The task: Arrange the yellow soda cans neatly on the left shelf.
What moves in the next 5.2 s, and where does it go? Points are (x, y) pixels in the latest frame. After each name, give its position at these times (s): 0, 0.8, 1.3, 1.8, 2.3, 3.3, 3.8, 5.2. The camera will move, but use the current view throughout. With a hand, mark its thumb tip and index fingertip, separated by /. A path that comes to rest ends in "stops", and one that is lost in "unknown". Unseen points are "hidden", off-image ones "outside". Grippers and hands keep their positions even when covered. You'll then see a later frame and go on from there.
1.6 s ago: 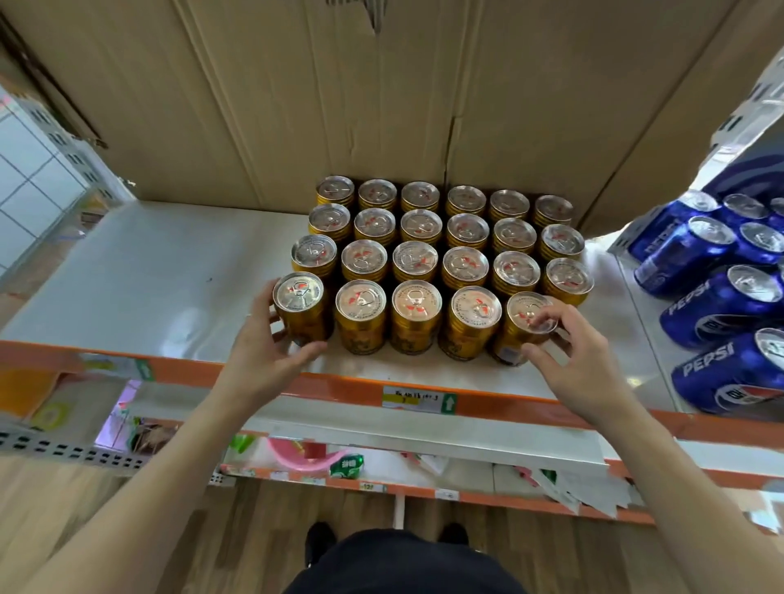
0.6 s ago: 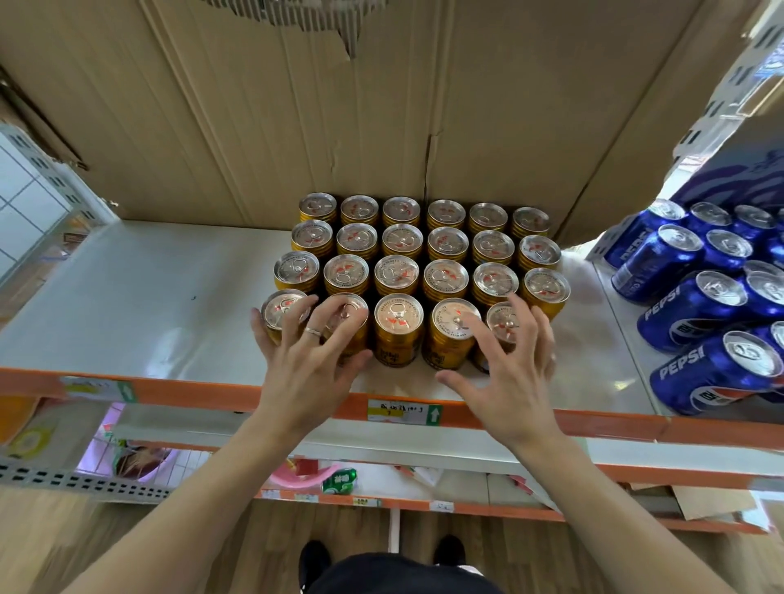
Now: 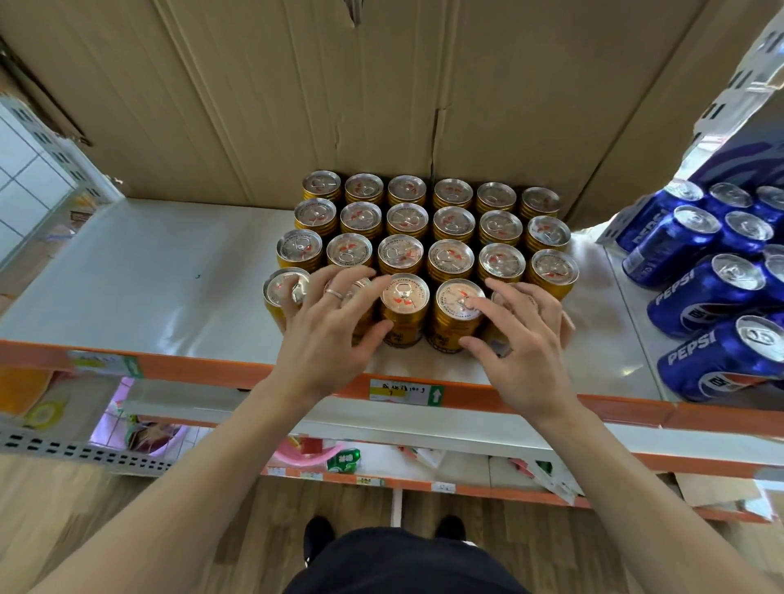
left hand: (386, 321)/(381, 280) (406, 317)/(391, 311) (327, 326)/(303, 284) (315, 322)/(300, 280) (313, 322)/(300, 280) (312, 336)/(290, 287) (358, 331)/(272, 269) (510, 414)/(477, 351)
right hand: (468, 338)/(476, 299) (480, 321)/(475, 311) (495, 332)/(524, 309) (501, 333)/(534, 322) (517, 343)/(531, 326) (497, 345)/(533, 299) (447, 343)/(540, 299) (660, 422)/(679, 359)

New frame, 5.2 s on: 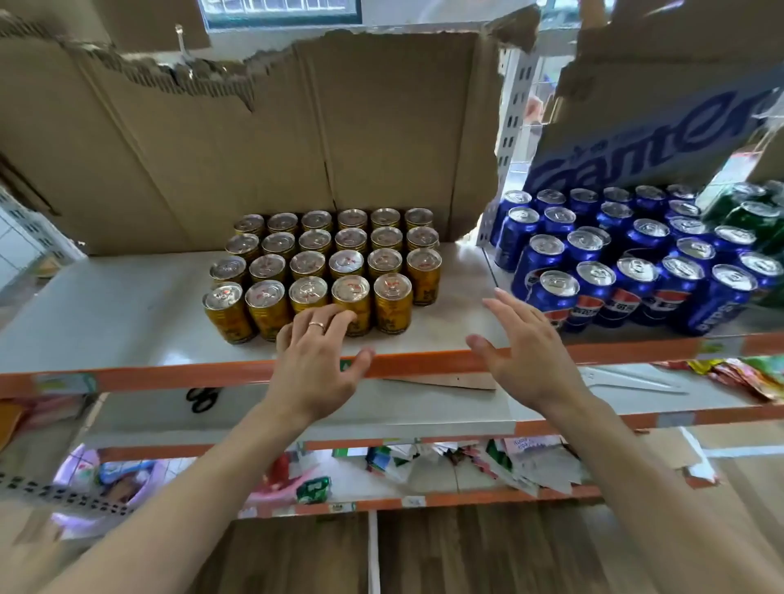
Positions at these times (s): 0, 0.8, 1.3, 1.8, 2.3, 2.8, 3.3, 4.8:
yellow soda can: hidden (597, 244) (597, 244) (597, 244) (628, 213) (603, 203) (459, 262) (434, 301)
left hand: (369, 350)/(353, 316) (601, 320)/(575, 272) (640, 274)/(609, 252) (601, 250)/(568, 233) (577, 254)/(550, 237) (527, 248)/(496, 233) (391, 294)/(369, 264) (400, 302)/(387, 283)
right hand: (468, 338)/(482, 297) (696, 316)/(689, 282) (720, 274)/(710, 253) (611, 251)/(593, 222) (636, 229)/(613, 187) (623, 215)/(591, 168) (468, 278)/(447, 226) (443, 307)/(444, 289)

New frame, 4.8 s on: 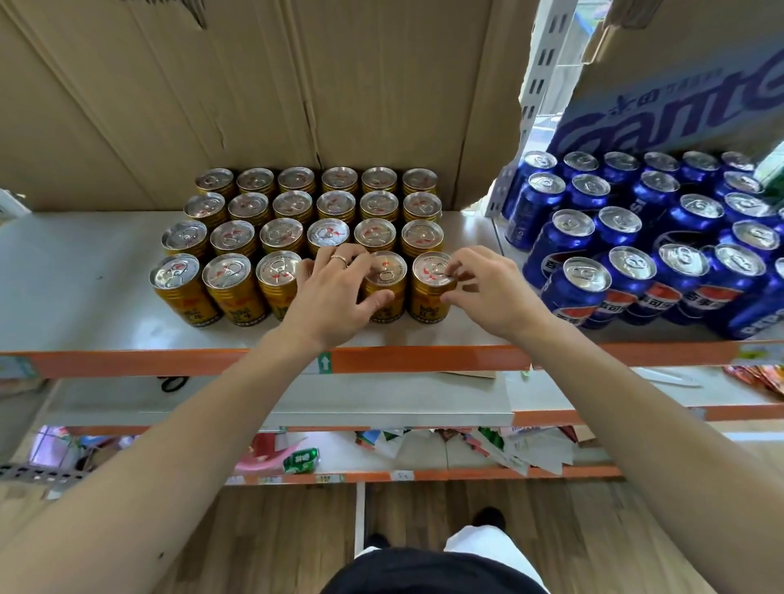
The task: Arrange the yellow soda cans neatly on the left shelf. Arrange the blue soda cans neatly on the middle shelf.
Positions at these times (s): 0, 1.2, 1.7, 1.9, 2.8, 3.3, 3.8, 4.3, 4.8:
blue Pepsi can: (688, 219) (688, 219) (688, 219) (688, 219) (688, 219) (713, 218) (735, 200) (706, 196) (736, 195)
left hand: (390, 288)/(376, 263) (400, 268)/(390, 228) (607, 256)/(580, 207) (726, 257)/(674, 209) (681, 178)/(665, 157) (661, 199)/(657, 180) (647, 206)/(642, 188) (638, 200)/(632, 190) (685, 194)/(674, 160)
right hand: (442, 296)/(444, 273) (440, 253)/(434, 222) (656, 261)/(642, 215) (757, 260)/(739, 219) (713, 218)/(702, 179) (704, 222)/(691, 199) (714, 203)/(696, 182) (672, 203)/(677, 189) (761, 171)/(744, 155)

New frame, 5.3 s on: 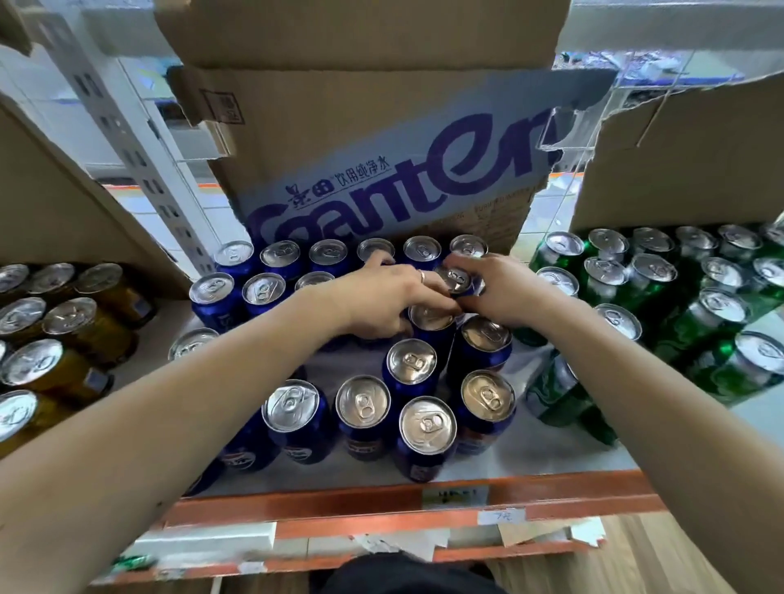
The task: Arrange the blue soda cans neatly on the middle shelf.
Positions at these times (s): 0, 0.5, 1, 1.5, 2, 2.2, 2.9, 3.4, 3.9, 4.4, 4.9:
blue Pepsi can: (431, 327) (421, 305) (420, 304) (423, 303) (423, 303) (423, 302) (422, 291) stops
blue Pepsi can: (454, 289) (467, 295) (468, 297) (470, 294) (479, 298) (481, 293) (472, 290) stops
blue Pepsi can: (410, 372) (410, 372) (410, 372) (410, 372) (410, 372) (410, 372) (414, 369) (416, 371) (425, 348) (432, 349) (436, 346)
left hand: (413, 329)/(461, 306) (421, 305)/(430, 268) (423, 301)/(431, 264) (427, 298)/(432, 261) (427, 301)/(432, 264) (428, 300)/(431, 264) (431, 382)/(426, 336) (438, 384)/(433, 335) (436, 340)/(430, 313) (452, 322)/(427, 308) (451, 353)/(424, 320)
right hand: (452, 301)/(441, 265) (475, 277)/(456, 255) (486, 298)/(465, 275) (453, 285)/(483, 260) (467, 305)/(460, 264) (462, 290)/(483, 281) (479, 360)/(465, 305) (468, 344)/(476, 300) (478, 339)/(474, 301) (479, 341)/(484, 311) (481, 340)/(489, 311)

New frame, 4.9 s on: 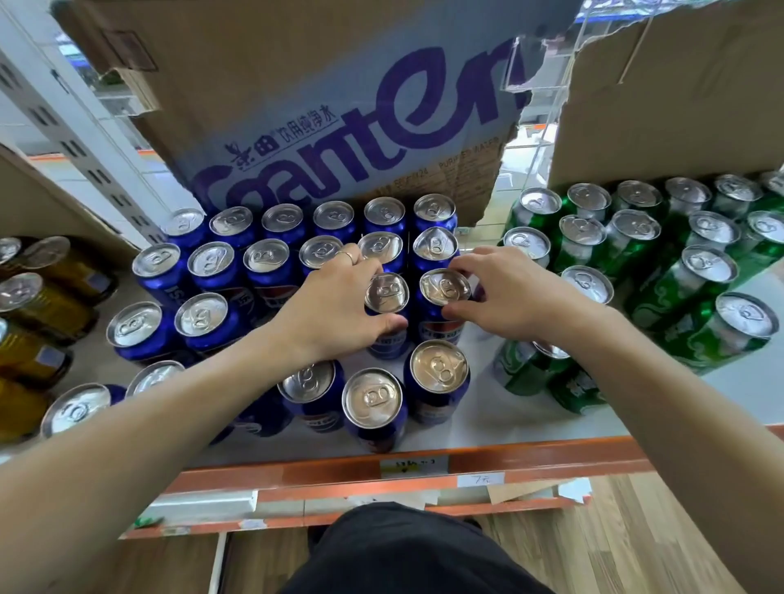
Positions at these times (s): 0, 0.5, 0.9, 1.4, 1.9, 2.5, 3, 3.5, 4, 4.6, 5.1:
blue Pepsi can: (146, 336) (146, 336) (146, 336) (146, 336) (146, 336) (146, 336) (145, 343) (149, 336) (140, 331) (133, 322) (133, 322)
blue Pepsi can: (211, 327) (211, 327) (211, 327) (211, 327) (211, 327) (211, 327) (211, 327) (202, 324) (198, 325) (200, 315) (200, 315)
blue Pepsi can: (83, 414) (83, 414) (83, 414) (83, 414) (83, 414) (83, 414) (83, 414) (83, 414) (83, 414) (95, 436) (114, 392)
blue Pepsi can: (165, 386) (165, 386) (165, 386) (165, 386) (165, 386) (165, 386) (165, 386) (165, 386) (165, 386) (127, 432) (191, 388)
blue Pepsi can: (260, 412) (260, 412) (239, 397) (238, 399) (236, 357) (260, 325) (242, 328) stops
blue Pepsi can: (315, 394) (315, 394) (306, 390) (316, 327) (316, 321) stops
left hand: (406, 322)/(380, 288) (270, 368)/(277, 320) (223, 414)/(249, 355) (230, 419)/(255, 354) (240, 369)/(253, 309) (275, 323)/(270, 278) (132, 339)/(156, 300) (129, 342)/(138, 305) (128, 333)/(133, 292) (106, 454)/(98, 379) (130, 399)/(131, 338)
right hand: (439, 307)/(452, 276) (309, 368)/(317, 313) (282, 405)/(306, 368) (303, 333)/(298, 282) (303, 323)/(302, 273) (315, 319)/(309, 270) (213, 317)/(213, 278) (172, 336)/(190, 276) (160, 331)/(191, 272) (127, 432)/(146, 350) (178, 391)/(199, 353)

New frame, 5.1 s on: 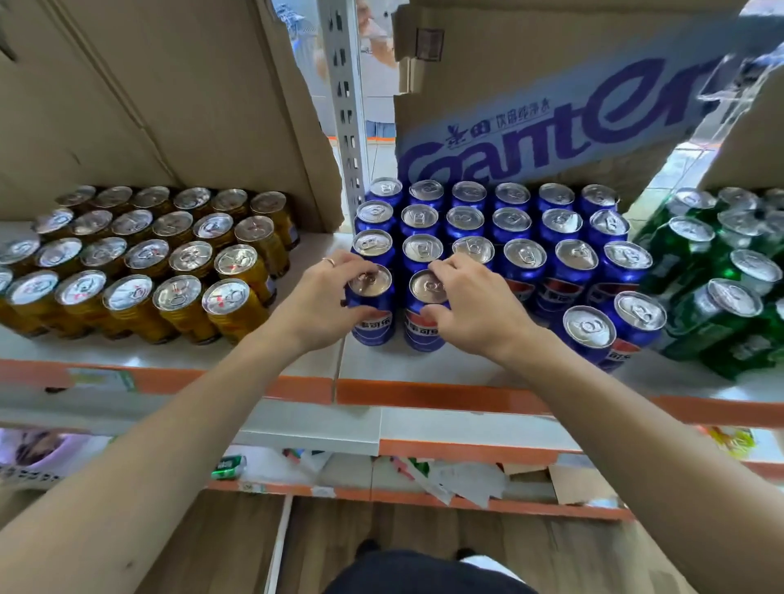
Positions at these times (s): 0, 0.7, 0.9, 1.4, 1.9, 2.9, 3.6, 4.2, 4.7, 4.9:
blue Pepsi can: (619, 269) (619, 269) (619, 269) (619, 269) (619, 269) (584, 318) stops
blue Pepsi can: (371, 304) (391, 299) stops
blue Pepsi can: (582, 336) (582, 336) (578, 347) (484, 315) stops
blue Pepsi can: (630, 326) (630, 326) (630, 333) (539, 320) (537, 316) stops
left hand: (375, 314)/(377, 267) (589, 367)/(589, 298) (592, 358)/(586, 316) (494, 323)/(482, 291) (496, 317)/(485, 283) (490, 319)/(482, 284) (489, 314)/(465, 259) (436, 334)/(363, 296) (435, 336)/(362, 292) (431, 336)/(367, 284)
right hand: (422, 309)/(434, 283) (663, 346)/(641, 286) (619, 340)/(634, 278) (533, 322)/(538, 274) (527, 319)/(536, 262) (589, 330)/(603, 290) (595, 339)/(612, 286) (583, 336)/(600, 294) stops

